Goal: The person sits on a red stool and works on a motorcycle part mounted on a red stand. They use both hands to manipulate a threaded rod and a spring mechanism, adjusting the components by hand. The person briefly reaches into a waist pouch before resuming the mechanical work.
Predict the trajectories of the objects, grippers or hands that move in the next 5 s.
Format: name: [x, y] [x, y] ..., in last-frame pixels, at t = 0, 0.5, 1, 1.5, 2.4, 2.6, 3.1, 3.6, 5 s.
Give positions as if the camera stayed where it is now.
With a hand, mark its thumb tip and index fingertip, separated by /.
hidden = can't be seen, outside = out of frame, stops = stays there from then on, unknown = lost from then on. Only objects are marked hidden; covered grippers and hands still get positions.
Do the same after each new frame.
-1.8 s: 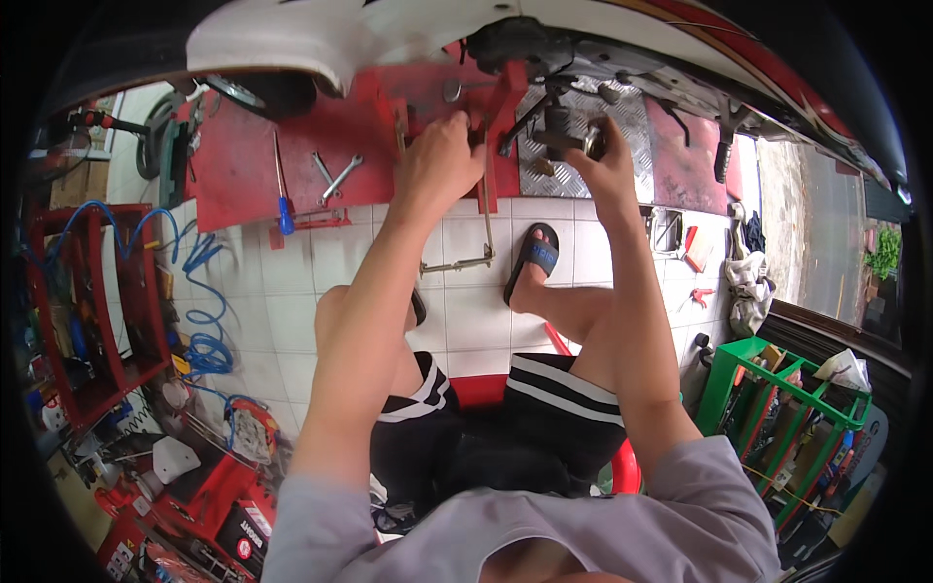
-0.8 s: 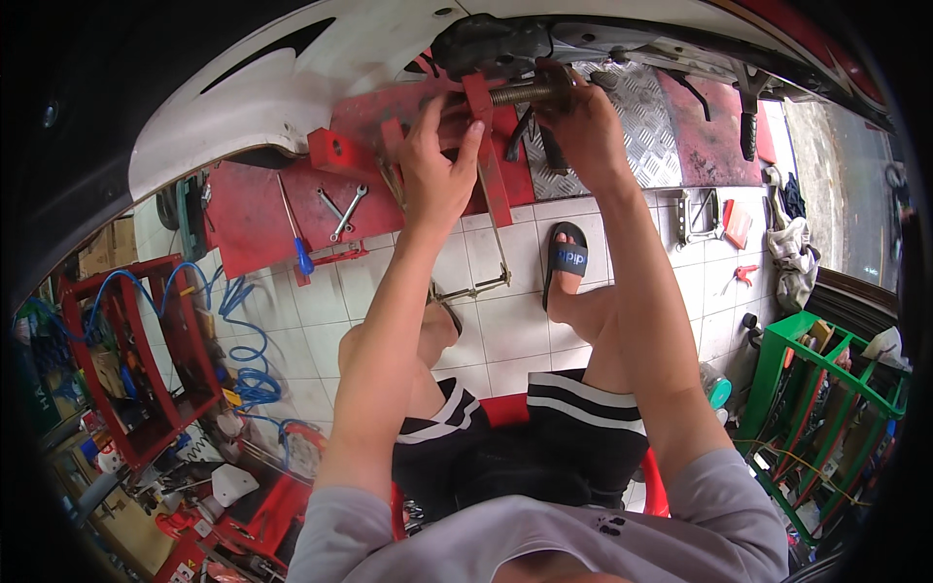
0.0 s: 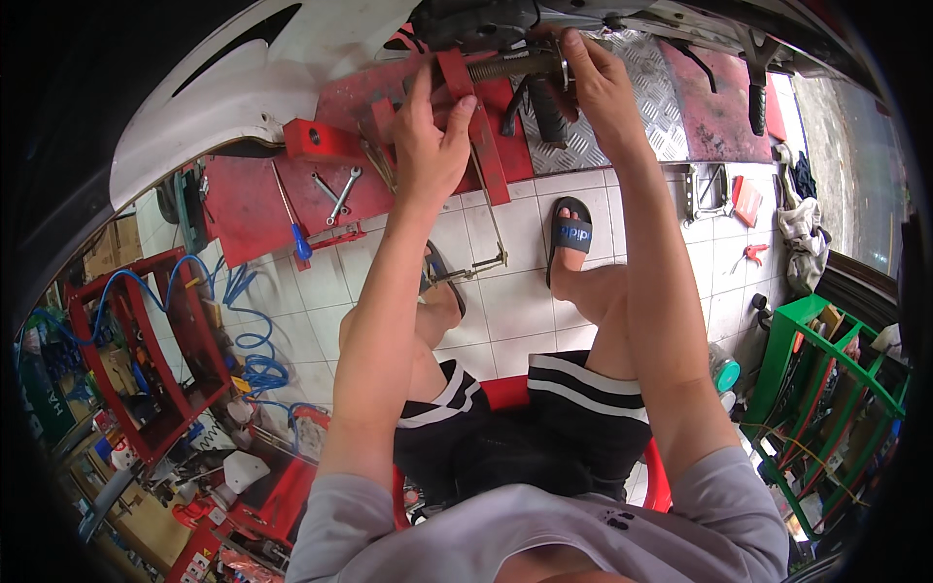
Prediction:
left hand: [471, 93]/[443, 54] [468, 102]/[446, 63] [474, 108]/[447, 67] [500, 104]/[491, 70] [502, 96]/[496, 72] [501, 96]/[496, 73] [503, 96]/[497, 67] [501, 96]/[490, 60] [489, 103]/[464, 55]
right hand: [557, 40]/[536, 37] [557, 53]/[552, 94] [557, 80]/[550, 76] [557, 92]/[549, 54] [565, 66]/[557, 74] [572, 70]/[554, 64] [569, 75]/[555, 67] [576, 75]/[554, 65] [569, 65]/[563, 37]

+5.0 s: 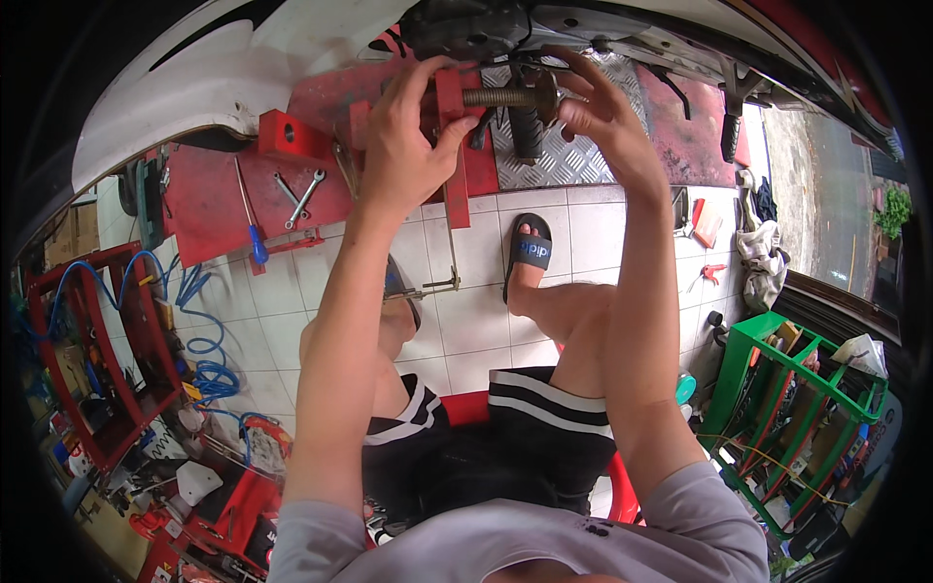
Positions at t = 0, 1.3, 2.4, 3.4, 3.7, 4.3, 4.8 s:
right hand: [557, 82]/[552, 55] [564, 85]/[574, 49] [568, 91]/[570, 54] [536, 124]/[538, 55] [586, 118]/[565, 98] [557, 93]/[553, 59] [592, 65]/[548, 99]

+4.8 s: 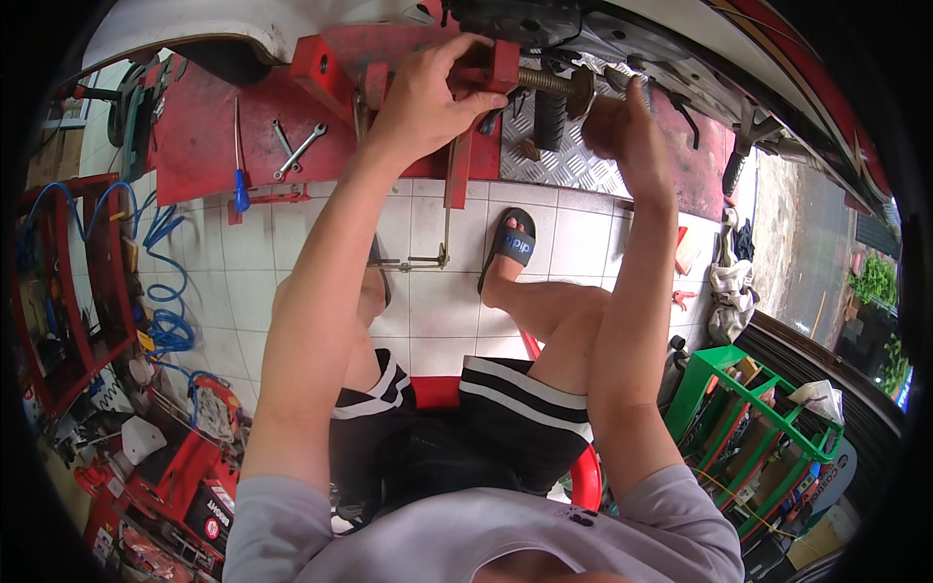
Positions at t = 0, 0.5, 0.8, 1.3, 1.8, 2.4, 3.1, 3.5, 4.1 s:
right hand: [629, 78]/[576, 99] [637, 79]/[584, 115] [642, 78]/[589, 115] [623, 77]/[568, 111] [624, 76]/[568, 112] [630, 79]/[572, 108] [632, 78]/[574, 110] [613, 84]/[557, 106] [630, 76]/[568, 100]

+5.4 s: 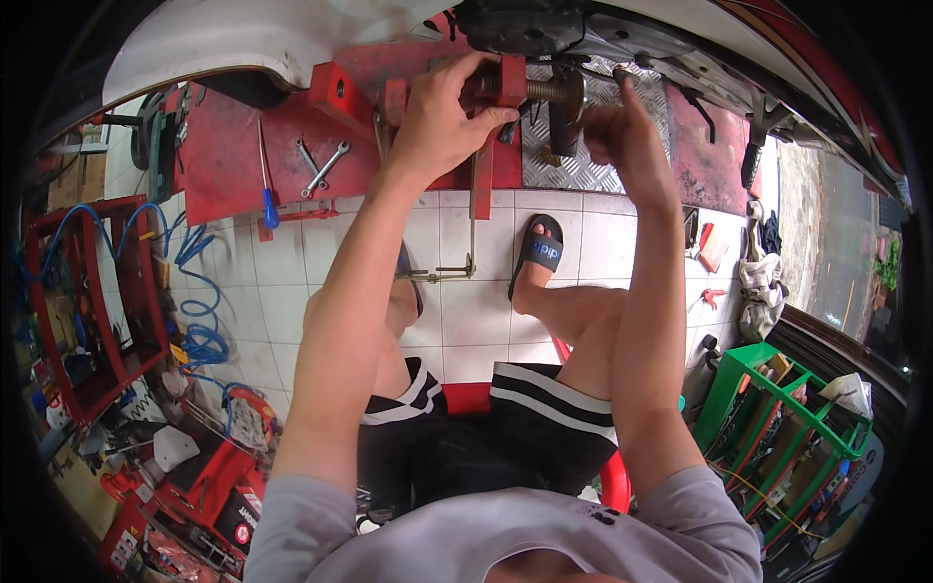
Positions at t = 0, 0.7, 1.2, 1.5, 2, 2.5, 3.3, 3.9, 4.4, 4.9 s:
threaded bolt with round flange: [542, 90] [539, 90] [537, 89] [536, 89] [536, 88] [532, 89] [531, 89] [527, 88] stops
left hand: [515, 110]/[502, 65] [518, 109]/[502, 62] [519, 112]/[503, 64] [519, 111]/[504, 62] [519, 111]/[504, 61] [485, 105]/[487, 51] [476, 78]/[471, 43] [489, 93]/[484, 44] [503, 106]/[495, 56] [506, 104]/[487, 45]
right hand: [625, 78]/[571, 109] [633, 77]/[578, 112] [631, 73]/[574, 112] [629, 77]/[568, 101] [628, 73]/[572, 103] [628, 73]/[583, 100] [622, 75]/[575, 73] [606, 72]/[555, 95] [619, 72]/[558, 64] [624, 74]/[555, 72]

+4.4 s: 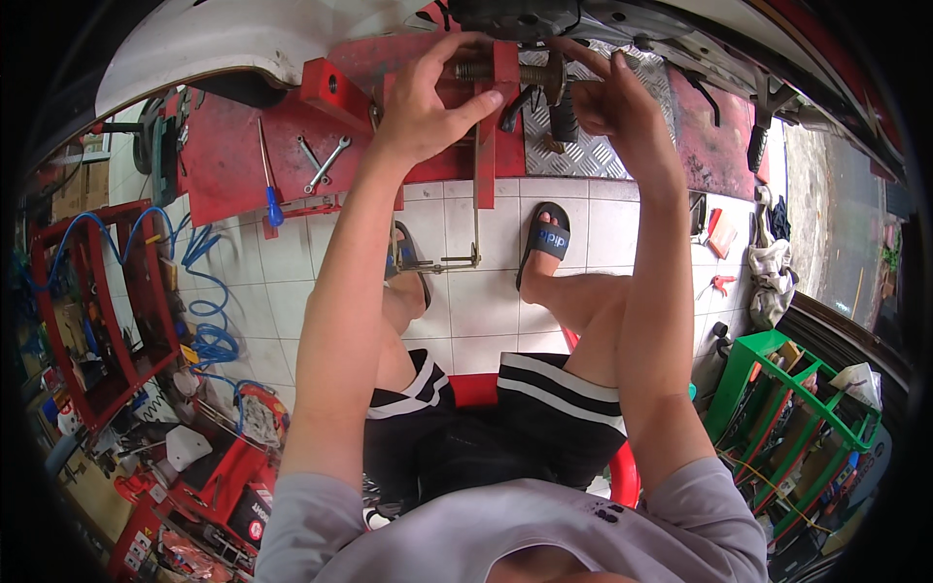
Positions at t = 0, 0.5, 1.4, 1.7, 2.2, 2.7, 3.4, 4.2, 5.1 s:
threaded bolt with round flange: [522, 73] [519, 73] [516, 74] [513, 73] [510, 72] [507, 72] [501, 73] [488, 72] [482, 71]
right hand: [615, 53]/[553, 49] [620, 55]/[550, 57] [596, 52]/[546, 67] [607, 49]/[550, 74] [600, 53]/[547, 78] [598, 55]/[548, 86] [596, 54]/[545, 91] [591, 53]/[537, 77] [591, 52]/[549, 95]

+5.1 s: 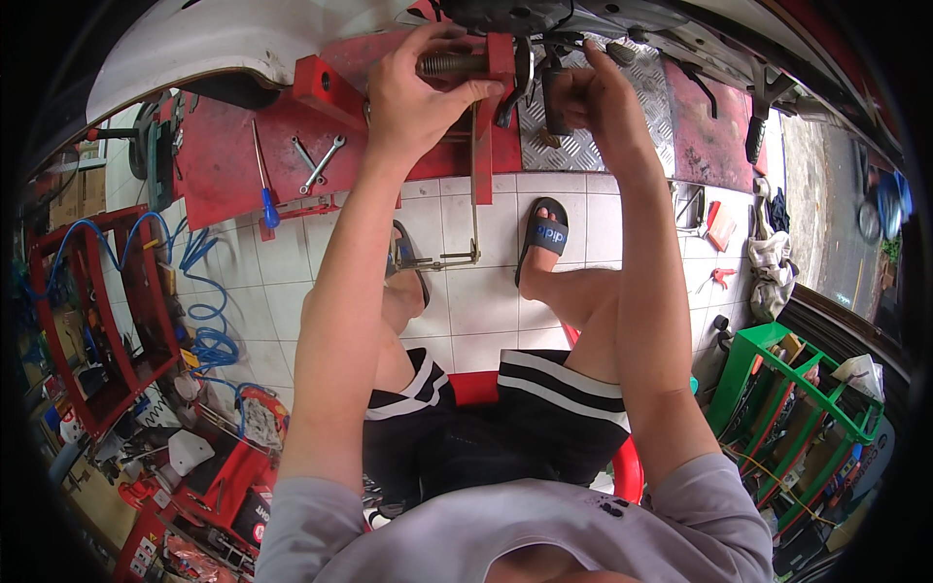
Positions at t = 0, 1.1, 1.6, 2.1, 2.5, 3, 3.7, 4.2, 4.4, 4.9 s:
threaded bolt with round flange: [550, 140] [550, 140] [550, 140] [558, 135] [555, 144] [544, 172] [266, 123] [300, 121] [318, 115] [304, 122]
left hand: [500, 85]/[468, 38] [500, 86]/[467, 38] [507, 80]/[478, 36] [510, 47]/[453, 16] [502, 57]/[430, 19] [510, 224]/[486, 145] [256, 128]/[244, 118] [249, 120]/[278, 125] [273, 119]/[287, 149] [255, 140]/[268, 122]
right hand: [586, 44]/[545, 89] [574, 45]/[524, 79] [595, 49]/[574, 93] [568, 140]/[586, 133] [551, 140]/[564, 131] [533, 168]/[531, 162] [356, 57]/[361, 45] [350, 120]/[353, 81] [375, 117]/[373, 87] [362, 104]/[364, 95]

